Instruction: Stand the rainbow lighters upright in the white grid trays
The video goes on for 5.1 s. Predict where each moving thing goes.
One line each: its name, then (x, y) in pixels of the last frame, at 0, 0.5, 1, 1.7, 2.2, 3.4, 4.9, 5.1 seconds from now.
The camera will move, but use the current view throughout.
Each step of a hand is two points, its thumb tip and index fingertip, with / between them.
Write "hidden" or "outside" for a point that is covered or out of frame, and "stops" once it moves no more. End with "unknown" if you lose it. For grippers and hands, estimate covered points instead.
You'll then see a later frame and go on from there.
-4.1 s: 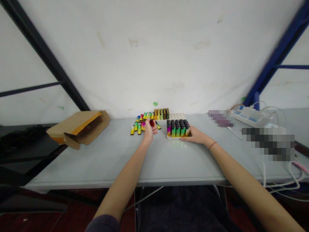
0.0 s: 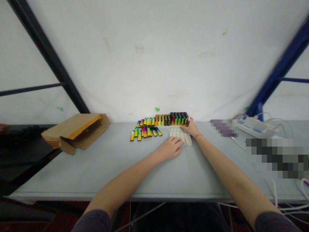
white grid tray: (181, 138) (180, 138) (180, 137) (180, 138) (180, 138) (180, 140) (177, 146) (177, 146)
amber and yellow rainbow lighter: (132, 136) (132, 136) (132, 137) (151, 138) (169, 140) (163, 136) (179, 137) (178, 138)
left hand: (180, 149)/(184, 145) (145, 126)/(146, 126) (135, 135)/(133, 138) (158, 125)/(158, 127) (168, 129)/(170, 141) (161, 128)/(163, 138) (179, 136)/(180, 134) (177, 136)/(179, 131)
right hand: (181, 126)/(188, 117) (180, 146)/(183, 133) (182, 144)/(183, 132) (181, 145)/(183, 132) (181, 145)/(182, 133) (184, 148)/(184, 136) (178, 156)/(176, 141) (178, 156)/(175, 141)

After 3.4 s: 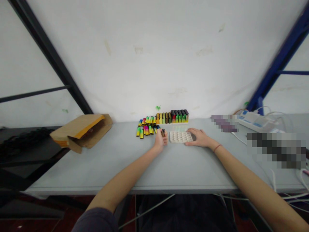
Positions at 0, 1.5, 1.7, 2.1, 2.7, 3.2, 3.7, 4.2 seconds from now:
white grid tray: (181, 137) (178, 142) stops
amber and yellow rainbow lighter: (164, 133) (180, 134) (179, 134) (181, 132) (186, 132) stops
left hand: (162, 125)/(164, 135) (179, 133)/(181, 131) (178, 133)/(180, 128) (178, 133)/(180, 126) (165, 132)/(165, 135) (163, 133)/(162, 133) (172, 125)/(168, 128) (160, 120)/(163, 132)
right hand: (185, 144)/(185, 133) (179, 152)/(177, 138) (179, 152)/(177, 138) (179, 151)/(178, 139) (184, 150)/(181, 136) stops

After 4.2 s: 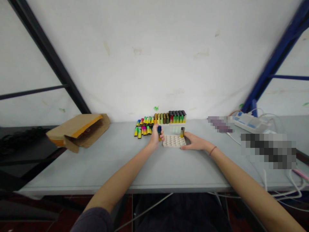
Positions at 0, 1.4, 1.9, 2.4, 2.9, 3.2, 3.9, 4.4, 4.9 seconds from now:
blue-topped rainbow lighter: (160, 133) (158, 132) (161, 130) (180, 131) (182, 133) stops
blue-topped rainbow lighter: (154, 130) (154, 130) (154, 130) (154, 130) (154, 130) (154, 130) (159, 129) (162, 125) (168, 129)
left hand: (158, 121)/(160, 132) (156, 125)/(157, 132) (161, 121)/(163, 129) (183, 131)/(185, 131) (182, 133)/(182, 129) (183, 135)/(185, 132) (160, 131)/(159, 131) (164, 126)/(164, 126) (171, 128)/(171, 128)

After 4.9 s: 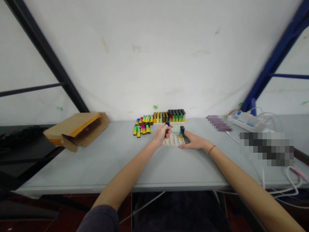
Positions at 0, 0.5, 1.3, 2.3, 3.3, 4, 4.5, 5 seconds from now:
blue-topped rainbow lighter: (168, 128) (166, 131) (165, 130) (182, 134) stops
green-topped rainbow lighter: (135, 131) (135, 131) (135, 131) (135, 131) (135, 131) (142, 119) (159, 130) (158, 128)
left hand: (170, 127)/(170, 127) (164, 124)/(165, 131) (164, 121)/(166, 129) (183, 135)/(185, 133) (136, 129)/(134, 133) (144, 120)/(143, 117) (160, 117)/(160, 123) (156, 119)/(158, 129)

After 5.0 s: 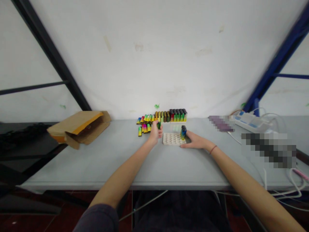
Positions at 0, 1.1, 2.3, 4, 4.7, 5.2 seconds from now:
green-topped rainbow lighter: (159, 127) (160, 127) (184, 136) stops
green-topped rainbow lighter: (140, 131) (140, 131) (140, 131) (147, 118) (161, 129) (161, 129)
left hand: (158, 118)/(159, 128) (159, 117)/(162, 127) (185, 137)/(185, 133) (150, 117)/(150, 117) (159, 117)/(162, 128) (158, 120)/(161, 130)

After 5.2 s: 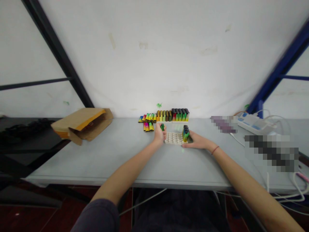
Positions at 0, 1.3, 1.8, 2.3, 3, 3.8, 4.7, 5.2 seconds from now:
green-topped rainbow lighter: (163, 128) (173, 128) (186, 138) stops
green-topped rainbow lighter: (150, 127) (150, 127) (150, 127) (150, 127) hidden hidden (165, 125) (163, 128)
left hand: (160, 119)/(162, 129) (177, 127)/(175, 128) (185, 138)/(186, 134) (186, 140)/(186, 133) (159, 126)/(159, 125) (153, 125)/(153, 125) (170, 124)/(168, 128) (161, 120)/(163, 129)

